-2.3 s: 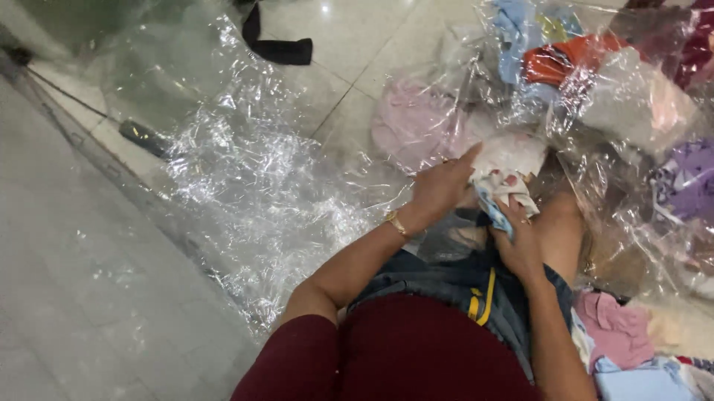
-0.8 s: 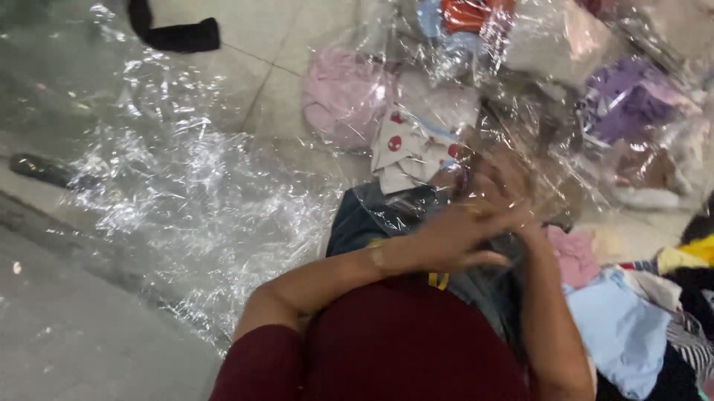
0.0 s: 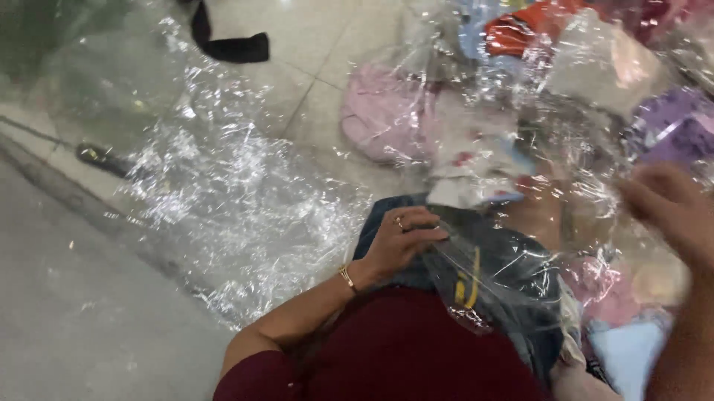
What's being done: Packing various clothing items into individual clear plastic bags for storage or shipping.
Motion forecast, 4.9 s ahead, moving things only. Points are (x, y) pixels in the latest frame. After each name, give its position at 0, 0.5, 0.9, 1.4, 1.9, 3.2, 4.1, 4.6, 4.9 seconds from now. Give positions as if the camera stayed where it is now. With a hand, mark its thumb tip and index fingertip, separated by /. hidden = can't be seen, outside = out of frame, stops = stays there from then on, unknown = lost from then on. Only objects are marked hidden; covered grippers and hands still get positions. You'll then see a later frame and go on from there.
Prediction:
white garment with red print: (480, 175) (489, 214) (504, 209) (507, 227) (500, 214) (504, 205) hidden hidden hidden
clear plastic bag: (513, 228) (485, 266) (488, 265) (527, 233) (530, 220) (524, 204) hidden hidden hidden
light blue garment: (627, 354) (627, 354) (627, 354) (627, 354) (627, 354) (627, 354) (655, 357) (703, 242) (533, 215)
left hand: (434, 242)/(443, 234) (415, 250)/(425, 240) (427, 241)/(445, 233) (464, 183)/(450, 206) (490, 177)/(464, 167) (449, 153)/(445, 169) (522, 218)/(529, 224) (562, 239)/(575, 208) (506, 172)/(519, 162)
right hand: (612, 179)/(624, 198) (545, 316)/(547, 278) (544, 319)/(568, 298) (584, 293)/(573, 303) (520, 208)/(526, 180) (609, 193)/(604, 184) (684, 369)/outside outside (587, 217)/(588, 199)

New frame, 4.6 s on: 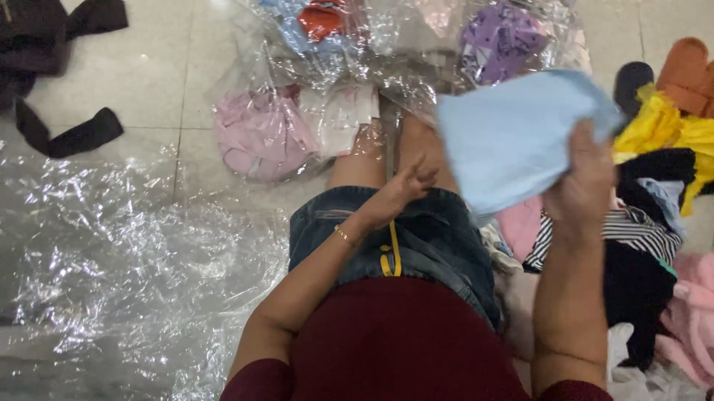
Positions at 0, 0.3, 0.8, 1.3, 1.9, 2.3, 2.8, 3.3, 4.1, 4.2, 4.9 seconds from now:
light blue garment: (519, 136) (406, 171) (377, 177) (380, 178) (386, 178) (386, 178) (386, 178) (377, 179) (405, 165) (404, 199) (337, 151)
clear plastic bag: hidden hidden hidden (141, 265) (300, 179) (349, 187) (336, 150) (299, 183) (329, 176) (334, 171) (353, 175)
left hand: (417, 185)/(424, 152) (353, 149)/(363, 133) (321, 198)/(303, 174) (157, 240)/(151, 238) (354, 223)/(362, 212) (375, 211)/(363, 179) (354, 172)/(315, 140) (262, 177)/(248, 140) (358, 160)/(360, 156) (357, 149)/(360, 130) (413, 233)/(409, 211)
right hand: (582, 123)/(586, 102) (427, 158)/(426, 141) (351, 192)/(355, 163) (352, 214)/(343, 195) (376, 167)/(370, 131) (409, 144)/(397, 140) (386, 171)/(370, 153) (373, 226)/(362, 164) (402, 185)/(415, 173) (384, 197)/(398, 184) (390, 159)/(379, 166)

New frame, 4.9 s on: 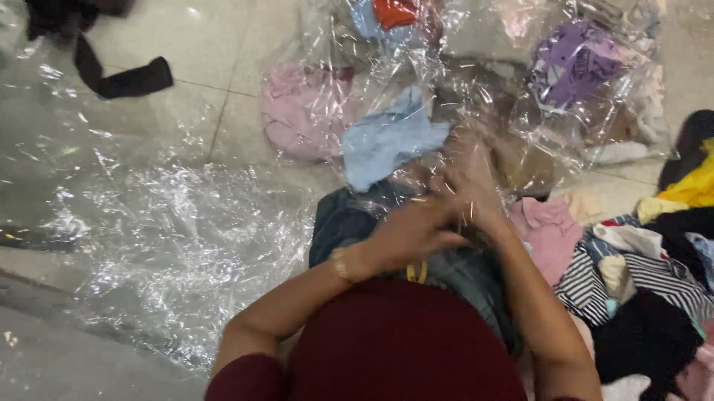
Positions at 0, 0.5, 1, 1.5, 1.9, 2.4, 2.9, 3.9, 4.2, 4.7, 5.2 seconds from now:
light blue garment: (388, 140) (390, 139) (411, 130) (425, 160) (423, 170) (406, 164) (414, 168) outside (267, 59) stops
clear plastic bag: (413, 167) (426, 181) (447, 176) (430, 217) (444, 178) (430, 173) (429, 174) outside (265, 62) stops
pink shorts: (547, 234) (547, 234) (547, 234) (547, 234) (547, 234) (547, 234) (547, 234) (547, 234) (547, 234) (580, 228) (412, 172)
left hand: (470, 239)/(466, 216) (378, 231)/(394, 206) (392, 218)/(389, 215) (378, 218)/(377, 220) (374, 183)/(371, 192) (357, 196)/(344, 173) (415, 175)/(393, 147) (328, 4)/(305, 11) (434, 131)/(412, 68) (464, 204)/(469, 175) (438, 144)/(485, 141)
right hand: (453, 158)/(438, 163) (496, 154)/(494, 137) (524, 130)/(529, 126) (523, 266)/(501, 242) (507, 194)/(555, 157) (422, 181)/(420, 152) (437, 174)/(437, 148) (508, 185)/(510, 173) (561, 219)/(601, 199) (589, 226)/(607, 217) (410, 253)/(407, 215)

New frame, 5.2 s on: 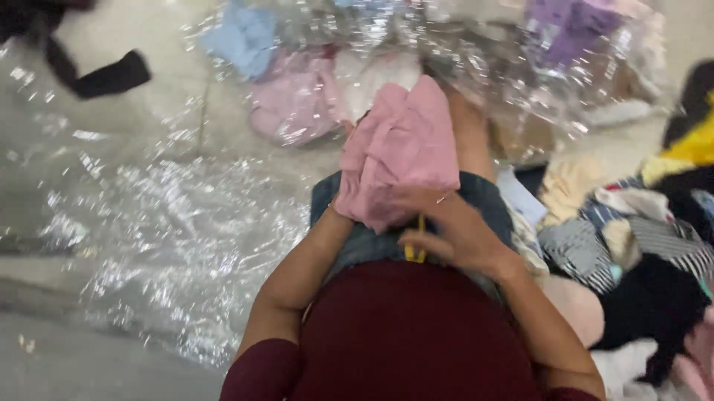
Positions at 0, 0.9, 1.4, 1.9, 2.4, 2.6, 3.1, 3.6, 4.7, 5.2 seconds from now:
pink shorts: (398, 154) (427, 136) stops
clear plastic bag: hidden (184, 235) (162, 252) (289, 212) (384, 185) (394, 180) (376, 145) (370, 131) (381, 134) (405, 137)
left hand: (421, 122)/(470, 116) (241, 198)/(188, 197) (185, 193)/(180, 198) (376, 193)/(371, 187) (254, 218)/(230, 207) (307, 160)/(276, 145) (280, 108)/(284, 110) (284, 148)/(289, 150) (436, 153)/(431, 151) (446, 162)/(440, 136)
right hand: (395, 240)/(390, 201) (438, 163)/(438, 143) (431, 156)/(427, 142) (361, 154)/(358, 147) (463, 119)/(469, 109) (461, 97)/(464, 83) (463, 144)/(475, 95) (439, 156)/(441, 151) (453, 139)/(446, 140) (432, 155)/(434, 137)

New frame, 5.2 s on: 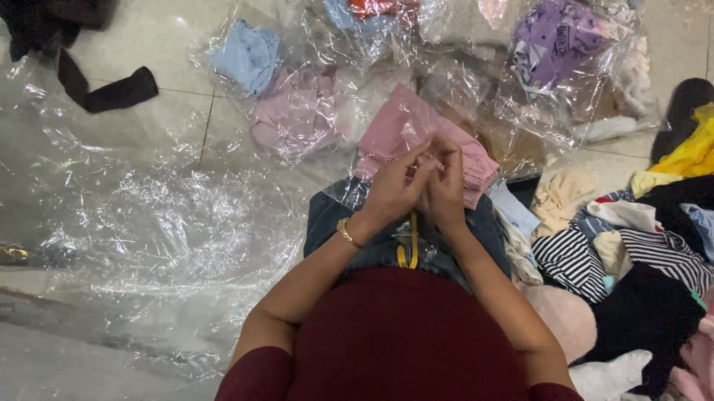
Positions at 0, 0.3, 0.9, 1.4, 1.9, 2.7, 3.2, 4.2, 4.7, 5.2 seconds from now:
pink shorts: (424, 143) (424, 143) (424, 143) (418, 152) (452, 139) (486, 194) (441, 202) (389, 122) (387, 98) (455, 137)
clear plastic bag: (402, 145) (398, 150) (398, 152) (353, 156) (381, 154) (408, 160) (413, 152) (418, 155) (413, 140) (457, 137)
left hand: (440, 169)/(435, 145) (416, 156)/(423, 154) (424, 158)/(413, 124) (312, 124)/(323, 103) (388, 139)/(392, 118) (466, 162)/(473, 140) (429, 146)/(429, 117) (381, 233)/(375, 199) (398, 211)/(361, 173) (405, 187)/(385, 164)
right hand: (428, 162)/(429, 146) (424, 159)/(415, 148) (453, 148)/(413, 154) (436, 155)/(448, 108) (452, 158)/(458, 136) (496, 169)/(484, 174) (432, 193)/(433, 194) (567, 144)/(557, 155) (451, 61)/(450, 71) (559, 91)/(554, 111)

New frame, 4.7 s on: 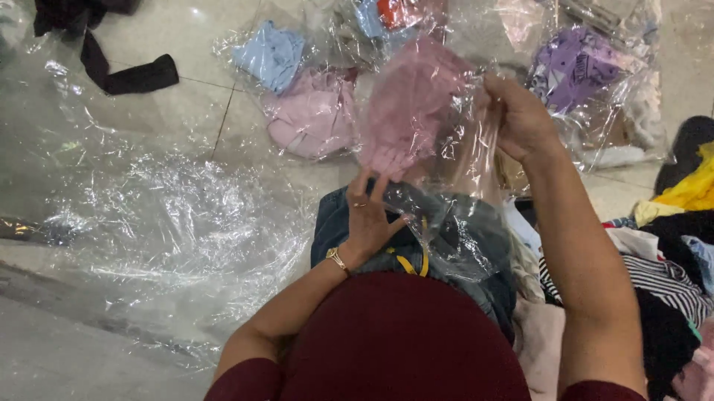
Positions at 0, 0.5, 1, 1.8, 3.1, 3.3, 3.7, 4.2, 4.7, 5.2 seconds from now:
pink shorts: (411, 108) (476, 150) (482, 144) (434, 190) (622, 149) (684, 39) (583, 62) stops
clear plastic bag: (435, 150) (482, 151) (516, 154) (448, 188) (626, 150) (680, 53) (585, 71) stops
pale blue gathered garment: outside outside outside outside outside outside outside outside outside (464, 197)
left hand: (414, 217)/(385, 177) (427, 194)/(411, 170) (417, 111)/(417, 111) (383, 206)/(373, 209) (416, 178)/(425, 175) (436, 196)/(444, 195) (438, 205)/(446, 200) (434, 201)/(442, 198) (420, 202)/(430, 198) (427, 169)/(447, 158)
right hand: (486, 77)/(484, 86) (593, 114)/(587, 132) (579, 178)/(600, 160) (457, 193)/(456, 167) outside outside (632, 261)/(696, 246) outside (707, 257)/(705, 254) (528, 149)/(510, 155)

